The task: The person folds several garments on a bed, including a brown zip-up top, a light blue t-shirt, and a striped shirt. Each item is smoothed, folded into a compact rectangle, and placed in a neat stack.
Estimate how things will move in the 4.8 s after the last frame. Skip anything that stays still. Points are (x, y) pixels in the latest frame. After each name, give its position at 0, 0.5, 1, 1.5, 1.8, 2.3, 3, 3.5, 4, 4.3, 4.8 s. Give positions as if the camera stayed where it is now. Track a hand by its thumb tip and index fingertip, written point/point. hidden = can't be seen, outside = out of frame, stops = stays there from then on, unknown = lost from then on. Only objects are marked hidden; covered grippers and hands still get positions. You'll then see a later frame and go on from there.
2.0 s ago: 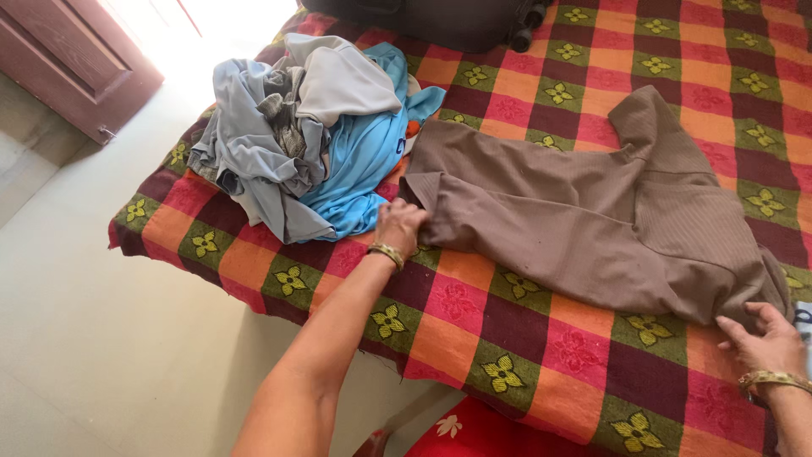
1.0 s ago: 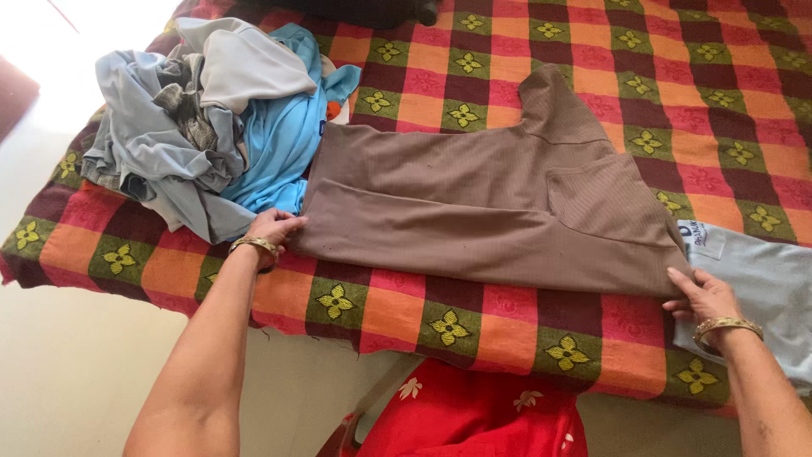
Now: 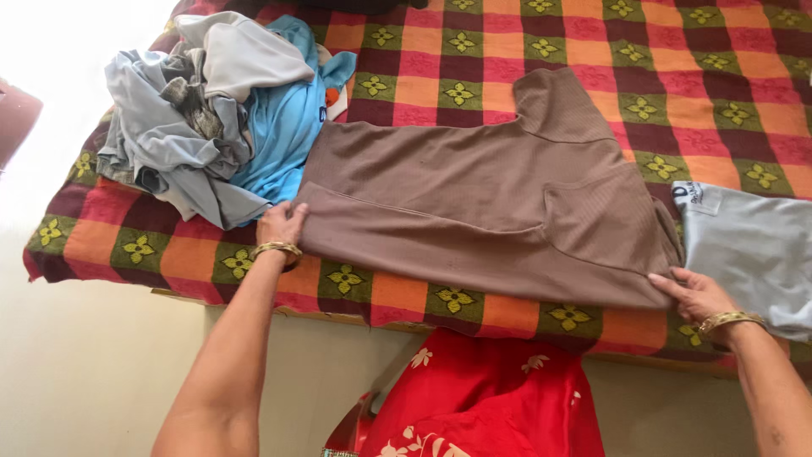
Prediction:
brown zip-up top: (488, 203) (460, 214) (445, 207) (449, 202) (446, 199) (437, 202) (488, 213) (478, 205) (464, 205) (448, 220) (451, 228)
left hand: (303, 206)/(289, 210) (311, 193)/(305, 186) (519, 206)/(498, 191) (521, 208)/(530, 195) (508, 246)/(521, 256) (513, 282)/(528, 270) (324, 166)/(326, 152) (311, 125)/(315, 126) (375, 171)/(370, 149) (336, 154)/(323, 136) (331, 139)/(349, 124)
right hand: (653, 280)/(651, 278) (619, 273)/(626, 270) (604, 217)/(619, 209) (612, 209)/(613, 204) (636, 246)/(631, 241) (606, 243)/(620, 238) (514, 203)/(517, 179) (485, 203)/(493, 177) (471, 201)/(480, 173) (548, 186)/(564, 160) (552, 136)/(579, 115)

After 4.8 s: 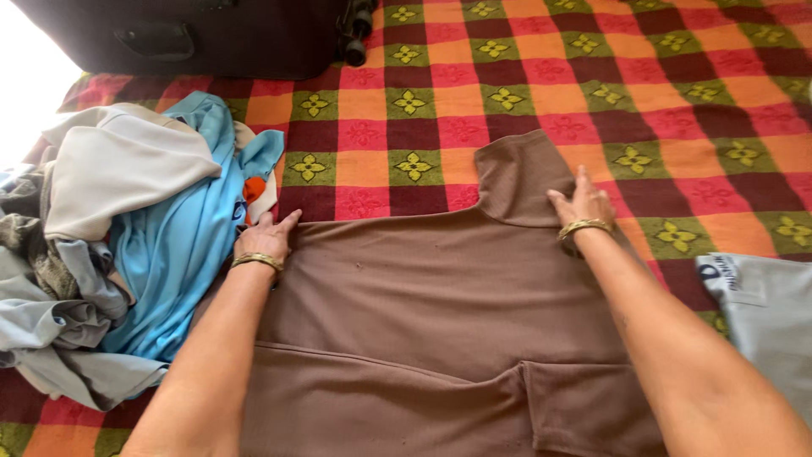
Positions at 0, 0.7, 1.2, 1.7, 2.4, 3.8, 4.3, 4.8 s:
brown zip-up top: (438, 330) (470, 355) (486, 391) (474, 397) (396, 360) (400, 374) (407, 363) (398, 380)
left hand: (276, 237)/(297, 212) (268, 268)/(272, 259) (239, 320)/(244, 309) (203, 375)/(212, 360) (258, 290)/(239, 280) (541, 425)/(544, 406) (523, 340)/(501, 321) (521, 348)/(517, 316)
right hand: (551, 195)/(582, 167) (635, 268)/(636, 259) (656, 364)/(623, 326) (676, 374)/(658, 351) (672, 326)/(663, 306) (618, 329)/(592, 318) (641, 332)/(621, 335) (656, 358)/(665, 336)

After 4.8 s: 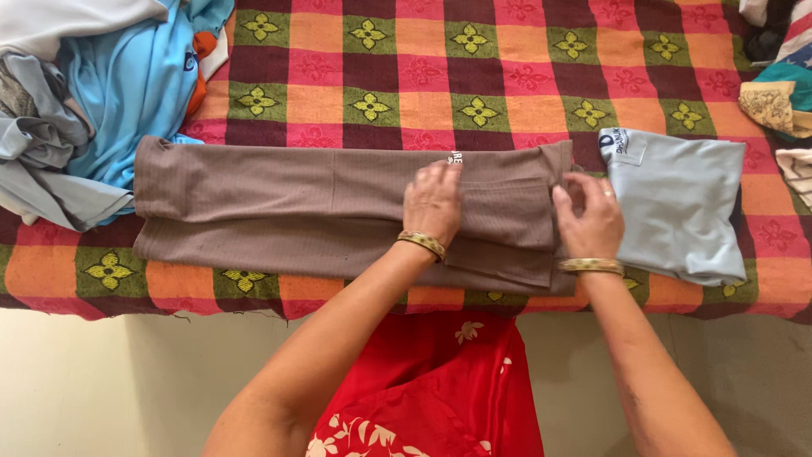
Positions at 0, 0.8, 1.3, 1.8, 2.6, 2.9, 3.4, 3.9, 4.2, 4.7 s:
brown zip-up top: (358, 218) (375, 217) (381, 220) (386, 224) (454, 223) (455, 221) (451, 216) (452, 215) (456, 216) (499, 203)
left hand: (458, 192)/(457, 167) (257, 191)/(235, 166) (209, 239)/(156, 261) (223, 205)/(207, 230) (384, 244)/(376, 202) (398, 224)/(385, 196) (377, 225)/(380, 220) (366, 192)/(350, 158) (336, 190)/(316, 175) (502, 163)/(478, 110)
right hand: (556, 196)/(564, 181) (489, 211)/(495, 180) (321, 234)/(317, 196) (319, 246)/(294, 201) (424, 155)/(394, 160) (401, 186)/(416, 155) (419, 171)/(453, 131) (385, 201)/(393, 168) (382, 189)/(399, 160) (485, 120)/(493, 107)

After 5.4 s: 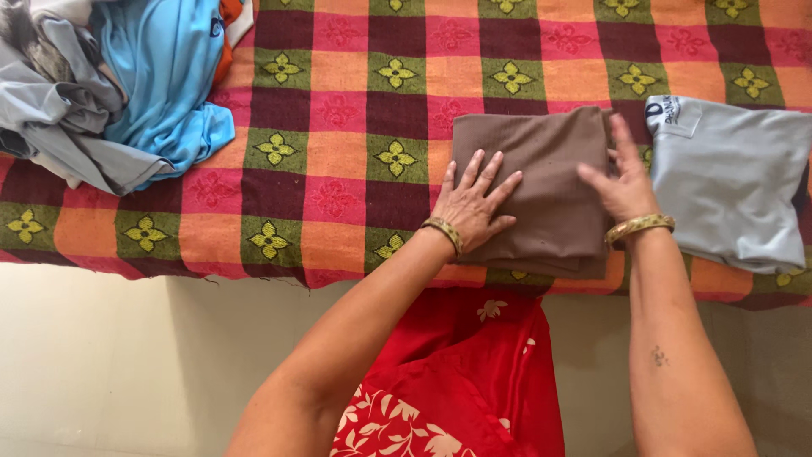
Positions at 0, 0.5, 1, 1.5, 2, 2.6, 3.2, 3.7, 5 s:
brown zip-up top: (533, 190) (522, 203) (524, 192) (601, 134) (761, 147) (687, 185) stops
light grey-blue printed t-shirt: (48, 112) (48, 112) (48, 112) (48, 112) (48, 112) (48, 112) (48, 112) (48, 112) (284, 227)
left hand: (516, 221)/(522, 172) (477, 182)/(446, 152) (518, 183)/(511, 162) (640, 214)/(661, 175) (694, 266)/(767, 228) (538, 244)/(549, 218) (286, 191)/(270, 164) (99, 121)/(84, 105) (193, 227)/(146, 230)
right hand: (583, 171)/(608, 122) (580, 189)/(616, 176) (577, 192)/(619, 158) (593, 178)/(589, 168) (802, 184)/(776, 152) (587, 228)/(568, 218) (358, 258)/(355, 196) (378, 233)/(371, 189) (376, 236)/(378, 202)

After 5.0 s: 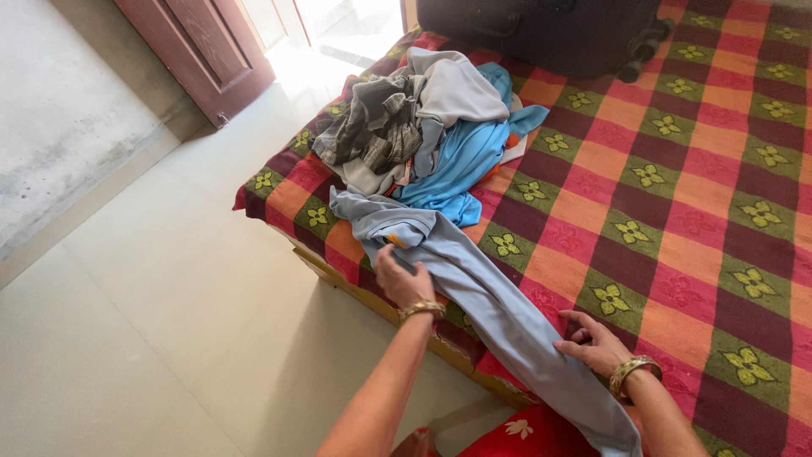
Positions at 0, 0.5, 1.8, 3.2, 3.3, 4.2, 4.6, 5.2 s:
light grey-blue printed t-shirt: (482, 298) (519, 264) (624, 194) (677, 259) (683, 261) (665, 256) (632, 241) (640, 248)
left hand: (418, 263)/(391, 251) (590, 287)/(613, 249) (530, 139)/(557, 129) (464, 219)/(459, 215) (489, 206)/(482, 199) (462, 220)/(456, 210) (456, 237)/(442, 233) (459, 218)/(456, 214)
right hand: (557, 347)/(563, 317) (646, 326)/(615, 314) outside/(785, 226) (751, 404)/(791, 411) (752, 405)/(791, 411) (758, 410)/(795, 409) (768, 411)/outside outside

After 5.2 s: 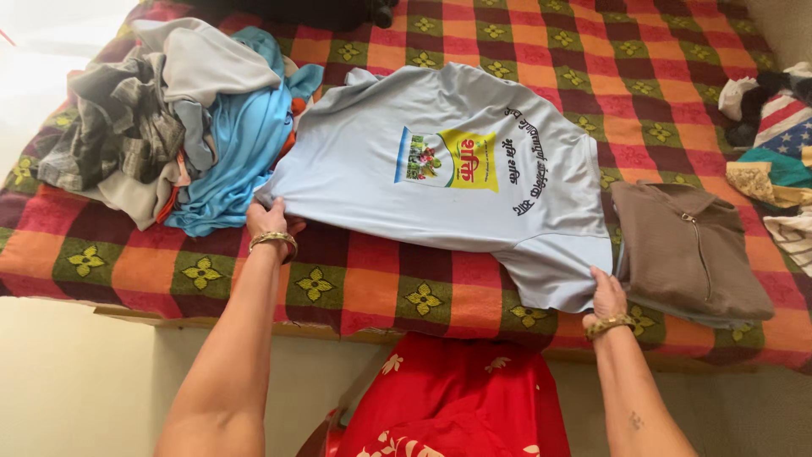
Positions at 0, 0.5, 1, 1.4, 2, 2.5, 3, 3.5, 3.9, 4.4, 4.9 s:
light grey-blue printed t-shirt: (450, 165) (445, 191) (450, 170) (457, 164) (449, 172) (429, 195) (413, 215) (417, 218) (404, 220) (408, 218) (411, 209)
left hand: (281, 197)/(278, 193) (257, 266)/(257, 260) (261, 162)/(267, 163) (274, 207)/(268, 201) (305, 194)/(289, 190) (238, 227)/(229, 225) (306, 238)/(303, 235) (403, 232)/(405, 224) (506, 237)/(480, 221) (476, 215)/(485, 214) (498, 234)/(517, 227)
right hand: (594, 264)/(596, 264) (631, 312)/(636, 310) (661, 191)/(658, 187) (609, 248)/(612, 248) (590, 251)/(597, 254) (612, 274)/(623, 275) (569, 248)/(568, 269) (578, 216)/(580, 211) (556, 218)/(564, 202) (565, 220)/(567, 211) (593, 251)/(597, 255)

